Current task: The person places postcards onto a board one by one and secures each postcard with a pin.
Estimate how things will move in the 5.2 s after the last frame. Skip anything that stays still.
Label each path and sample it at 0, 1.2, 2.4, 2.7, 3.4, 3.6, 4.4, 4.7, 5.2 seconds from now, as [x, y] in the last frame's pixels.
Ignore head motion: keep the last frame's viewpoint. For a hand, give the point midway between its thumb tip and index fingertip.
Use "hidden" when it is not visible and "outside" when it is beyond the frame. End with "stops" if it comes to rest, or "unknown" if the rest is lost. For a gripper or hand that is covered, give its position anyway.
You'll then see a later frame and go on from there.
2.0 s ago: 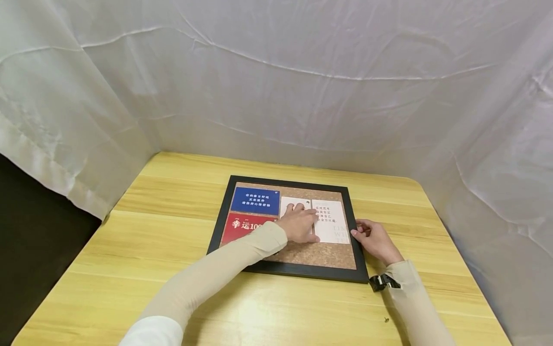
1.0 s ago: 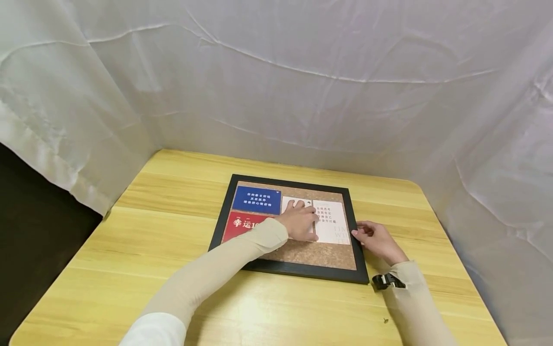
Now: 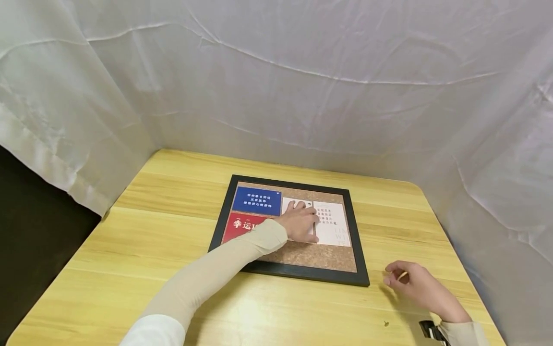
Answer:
small brass push pin: [386, 323] hidden hidden hidden hidden hidden [379, 240] [378, 235] [375, 229]
right hand: [385, 278] [386, 322] [386, 302] [386, 294] [387, 264] [387, 256] [381, 241] [381, 235] [377, 229]

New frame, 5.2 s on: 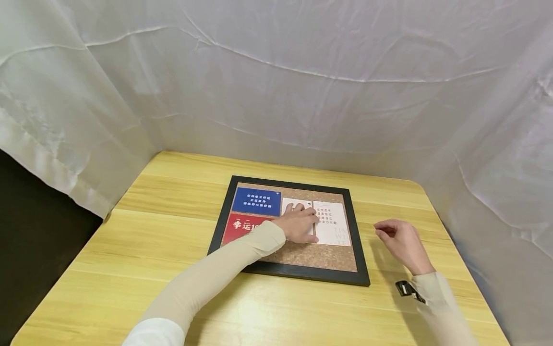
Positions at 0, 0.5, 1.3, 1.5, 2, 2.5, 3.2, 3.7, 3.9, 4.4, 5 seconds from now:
small brass push pin: [375, 228] [366, 219] [357, 210] [355, 208] [348, 205] [343, 206] [342, 206] [340, 205] [340, 205] [339, 205] hidden
right hand: [377, 228] [369, 220] [359, 211] [358, 209] [350, 205] [345, 205] stops

